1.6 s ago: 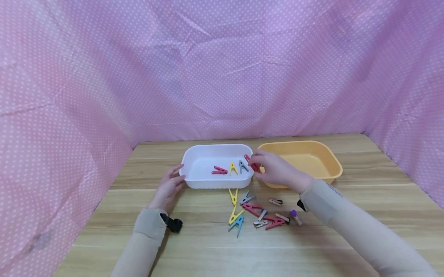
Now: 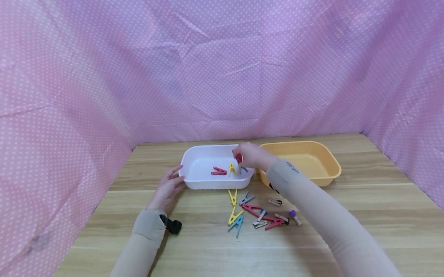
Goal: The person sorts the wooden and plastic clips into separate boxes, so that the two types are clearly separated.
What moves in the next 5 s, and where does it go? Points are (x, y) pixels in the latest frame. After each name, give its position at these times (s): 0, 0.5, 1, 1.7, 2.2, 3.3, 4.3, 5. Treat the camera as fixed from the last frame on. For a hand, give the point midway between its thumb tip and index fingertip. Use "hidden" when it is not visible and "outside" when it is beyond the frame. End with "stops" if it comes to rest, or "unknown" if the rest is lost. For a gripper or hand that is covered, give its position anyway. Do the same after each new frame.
red plastic clothespin: (239, 158) (243, 176) stops
right hand: (235, 165) (235, 165) (236, 165) (241, 179) (245, 185) (248, 207) (247, 211) (247, 214)

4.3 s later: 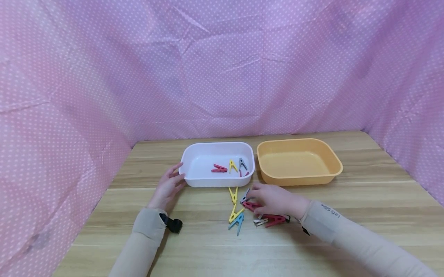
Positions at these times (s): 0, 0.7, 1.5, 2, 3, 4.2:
red plastic clothespin: (252, 206) (251, 206) (251, 206) (250, 204) (248, 186) (240, 148)
right hand: (248, 209) (248, 212) (247, 213) (246, 210) (245, 190) (235, 152)

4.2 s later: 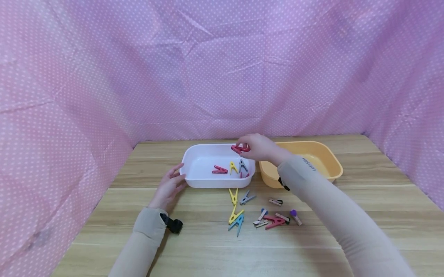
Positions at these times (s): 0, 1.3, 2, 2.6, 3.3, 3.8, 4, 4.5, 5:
red plastic clothespin: (241, 148) (235, 171) stops
right hand: (236, 153) (232, 160) (234, 165) (238, 180) (242, 191) (243, 199) (243, 201) (241, 205) (240, 208)

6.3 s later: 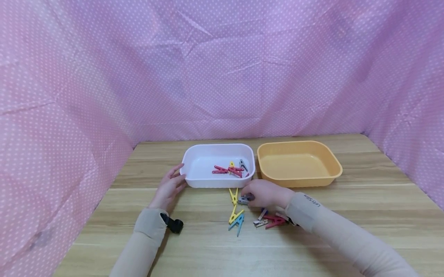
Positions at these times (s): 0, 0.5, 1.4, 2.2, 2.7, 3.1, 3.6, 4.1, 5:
gray plastic clothespin: (245, 199) (245, 198) (245, 194) (245, 165) (244, 151) (240, 149) (238, 152) (239, 166) (239, 166)
right hand: (242, 205) (241, 203) (242, 200) (241, 168) (239, 154) (236, 153) (234, 154) (235, 154) (233, 171)

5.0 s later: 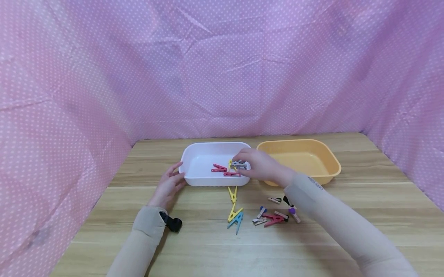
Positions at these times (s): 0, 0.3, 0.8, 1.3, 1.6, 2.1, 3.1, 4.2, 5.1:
blue plastic clothespin: (237, 222) (237, 222) (237, 222) (237, 222) (237, 222) (235, 222) (240, 226) (241, 195) (243, 158)
right hand: (232, 169) (230, 180) (235, 200) (239, 213) (241, 221) (239, 233) (241, 233) (242, 202) (243, 163)

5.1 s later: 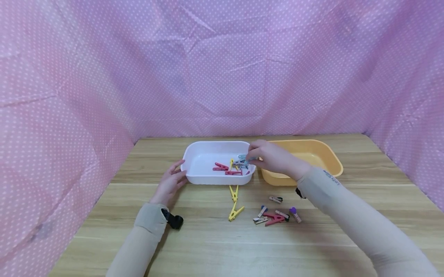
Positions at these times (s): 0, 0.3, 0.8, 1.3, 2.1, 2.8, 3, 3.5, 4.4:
blue plastic clothespin: (247, 158) (245, 153) (242, 151) (232, 154) (225, 172) stops
right hand: (247, 164) (244, 158) (240, 156) (228, 158) (227, 159) (223, 169) (222, 175) (223, 186) (229, 213)

